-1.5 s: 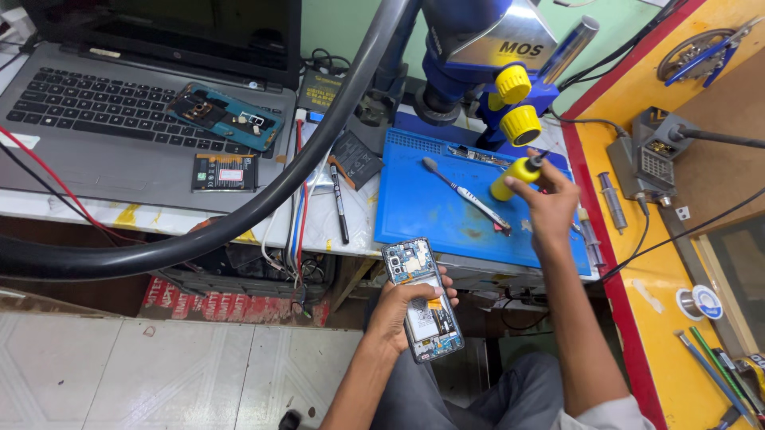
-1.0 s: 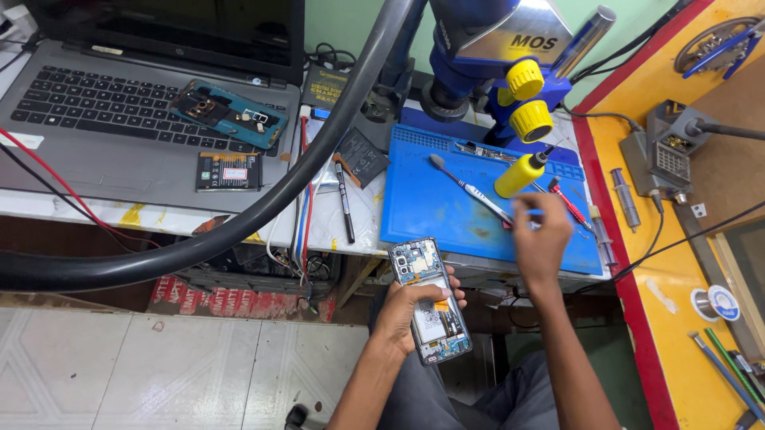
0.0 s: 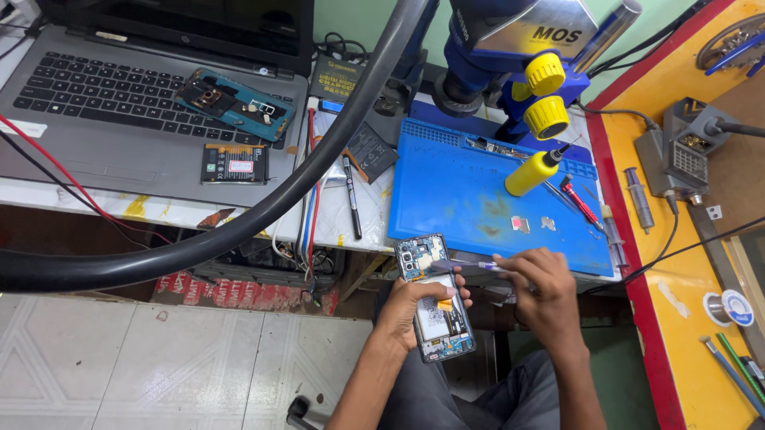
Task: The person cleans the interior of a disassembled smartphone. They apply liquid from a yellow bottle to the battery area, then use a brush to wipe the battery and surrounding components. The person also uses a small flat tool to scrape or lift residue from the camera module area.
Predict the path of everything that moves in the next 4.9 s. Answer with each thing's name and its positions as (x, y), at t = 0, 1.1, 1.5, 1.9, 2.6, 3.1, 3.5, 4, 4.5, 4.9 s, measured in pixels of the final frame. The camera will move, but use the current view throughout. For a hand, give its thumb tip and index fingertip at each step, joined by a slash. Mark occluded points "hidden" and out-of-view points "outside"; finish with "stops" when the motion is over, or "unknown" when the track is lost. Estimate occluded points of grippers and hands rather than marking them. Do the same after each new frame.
purple and white toothbrush: (488, 266) (496, 268) (488, 281) (505, 284) (486, 299) (510, 331) (508, 348) (495, 347) (495, 325) (491, 323)
left hand: (449, 292)/(457, 268) (453, 296)/(458, 272) (451, 300)/(458, 279) (450, 305)/(457, 280) (451, 308)/(459, 280) (453, 293)/(464, 276) (457, 287)/(467, 272) (470, 301)/(469, 272) (466, 300)/(472, 276) (462, 299)/(466, 277)
right hand: (511, 271)/(501, 259) (520, 275)/(507, 261) (523, 284)/(514, 275) (523, 292)/(521, 285) (485, 293)/(491, 294) (511, 336)/(492, 341) (483, 351)/(479, 349) (480, 347)/(479, 330) (465, 336)/(469, 333) (464, 334)/(468, 331)

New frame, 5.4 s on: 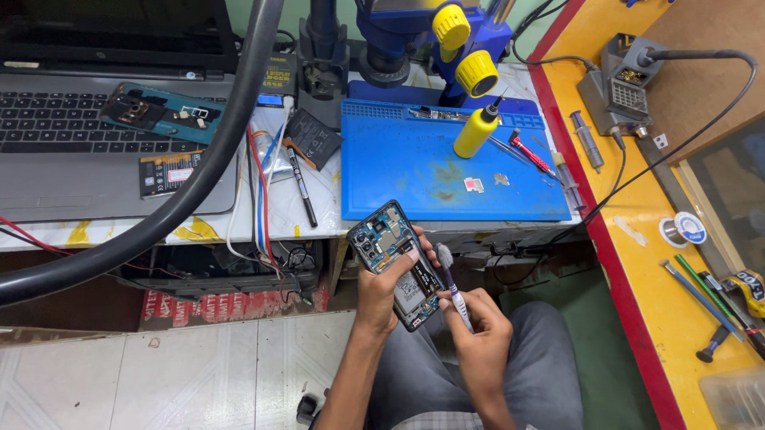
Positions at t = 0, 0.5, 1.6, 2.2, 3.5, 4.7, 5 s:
opened smartphone: (397, 265) (405, 270) (417, 267) (409, 265) (363, 246) (379, 257) (375, 259)
yellow squeeze bottle: (476, 131) (476, 131) (476, 131) (476, 131) (482, 194) (462, 255) (461, 257)
purple and white toothbrush: (455, 295) (459, 297) (482, 276) (483, 266) (521, 207) (474, 289) (474, 292)
black and orange flex cable: (424, 276) (432, 279) (440, 273) (434, 260) (422, 176) stops
left hand: (415, 254)/(418, 231) (422, 258)/(425, 235) (431, 254)/(434, 236) (426, 249)/(425, 231) (351, 232)/(362, 208) (365, 235)/(388, 221) (362, 236)/(385, 222)
right hand: (444, 304)/(441, 297) (447, 305)/(445, 298) (447, 297)/(454, 293) (451, 278)/(456, 275) (473, 204)/(493, 174) (474, 268)/(460, 241) (474, 267)/(460, 244)

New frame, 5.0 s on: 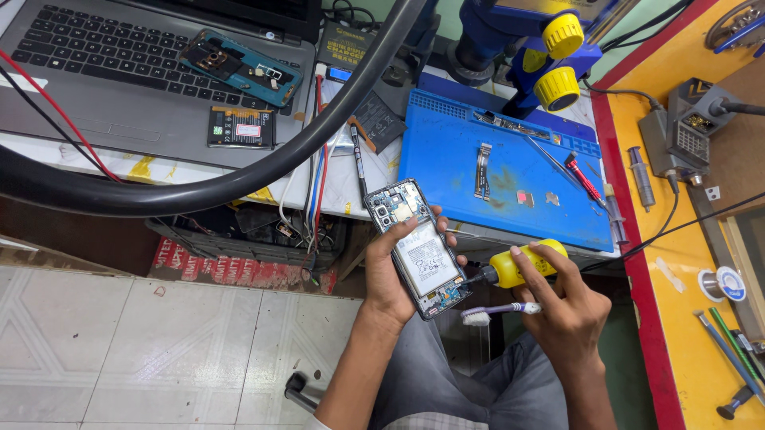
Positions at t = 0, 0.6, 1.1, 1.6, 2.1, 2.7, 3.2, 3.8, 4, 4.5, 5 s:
opened smartphone: (417, 248) (413, 248) (409, 249) (406, 250) (403, 250) (403, 250) (402, 247) (401, 241) stops
yellow squeeze bottle: (526, 264) (520, 264) (524, 266) (522, 269) (518, 271) (518, 269) (534, 204) (515, 156) stops
purple and white toothbrush: (519, 307) (512, 311) (516, 313) (517, 313) (512, 316) (510, 317) (577, 218) (540, 162) (536, 163) (482, 298) (479, 311)
left hand: (409, 220)/(434, 210) (403, 221)/(430, 210) (400, 222)/(429, 210) (396, 227)/(428, 213) (392, 227)/(427, 213) (394, 228)/(426, 214) (392, 224)/(422, 212) (390, 219)/(422, 206) (391, 220)/(422, 206) (392, 221)/(421, 206) (390, 220)/(416, 204)
right hand: (521, 280)/(515, 250) (514, 282)/(513, 252) (513, 283)/(519, 255) (520, 293)/(520, 257) (512, 289)/(516, 258) (513, 286)/(515, 259) (524, 214)/(544, 197) (504, 161)/(526, 152) (505, 164)/(530, 155) (489, 309)/(485, 294) (477, 320)/(486, 304)

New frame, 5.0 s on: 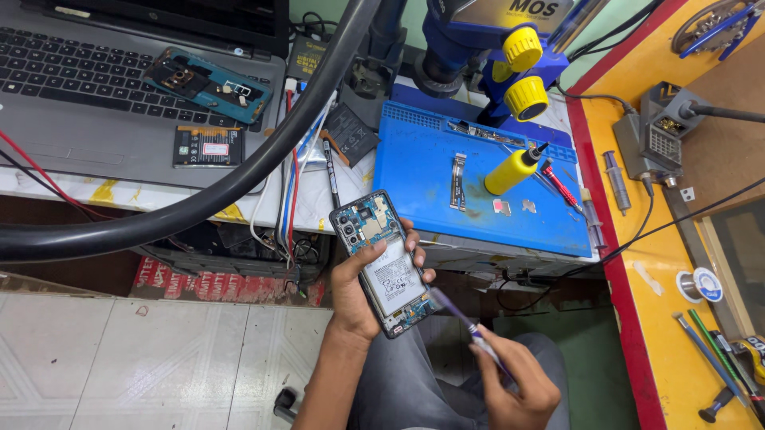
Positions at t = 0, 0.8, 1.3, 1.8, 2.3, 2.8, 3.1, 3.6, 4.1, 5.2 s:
opened smartphone: (384, 264) (376, 264) (373, 265) (370, 265) (365, 266) (368, 270) (388, 283) (388, 284) (370, 276) (377, 278)
purple and white toothbrush: (477, 337) (452, 344) (451, 339) (429, 340) (447, 325) (450, 329) (423, 291) (447, 274) (461, 184) (466, 187)
left hand: (377, 245)/(405, 224) (373, 255)/(395, 224) (368, 258)/(391, 225) (364, 259)/(386, 224) (362, 262)/(382, 225) (361, 267)/(382, 232) (381, 301)/(415, 246) (380, 298)/(414, 245) (369, 257)/(402, 228) (354, 233)/(396, 245)
right hand: (476, 346)/(484, 329) (459, 349)/(461, 352) (465, 345)/(462, 348) (444, 343)/(444, 347) (457, 335)/(457, 332) (463, 331)/(464, 337) (443, 303)/(443, 303) (463, 284)/(463, 278) (468, 217)/(471, 192) (445, 203)/(450, 204)

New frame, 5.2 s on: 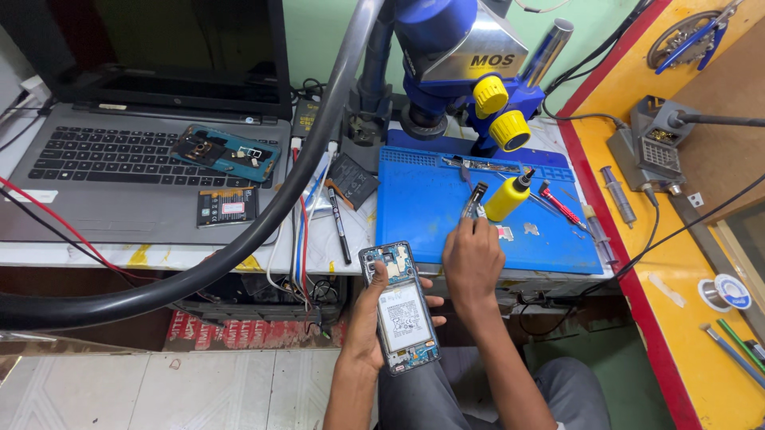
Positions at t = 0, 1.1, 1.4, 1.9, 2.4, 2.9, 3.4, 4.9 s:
opened smartphone: (399, 308) (406, 309) (419, 309) (462, 340) (455, 387) (462, 402) (461, 410) (469, 408)
black and orange flex cable: (472, 207) (451, 242) (466, 279) (504, 369) outside outside outside outside
left hand: (372, 265)/(415, 273) (384, 263)/(419, 270) (402, 279)/(429, 268) (485, 347)/(492, 296) (464, 385)/(480, 347) (476, 404)/(476, 360) (473, 421)/(484, 385) (483, 419)/(485, 375)
right hand: (460, 228)/(465, 228) (453, 253)/(456, 248) (475, 330)/(475, 312) (486, 383)/(482, 359) outside/(468, 408) (484, 387)/(477, 355) (479, 393)/(472, 379) (487, 387)/(481, 367)

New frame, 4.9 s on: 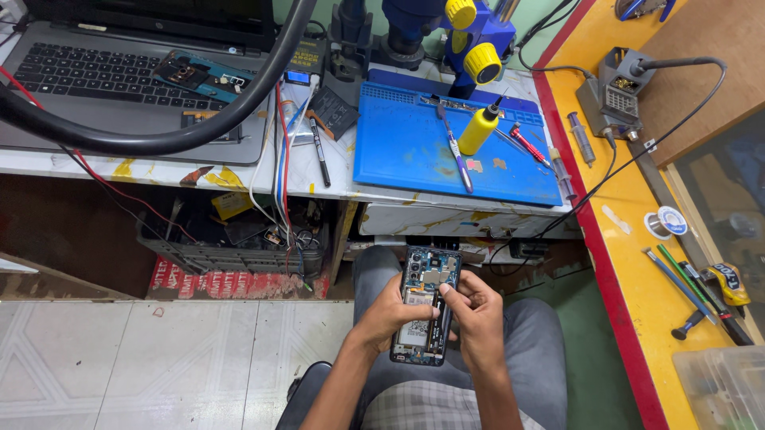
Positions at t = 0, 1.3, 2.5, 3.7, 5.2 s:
left hand: (436, 311)/(441, 280) (434, 308)/(439, 279) (434, 288)/(441, 283) (430, 297)/(434, 277) (429, 299)/(433, 279)

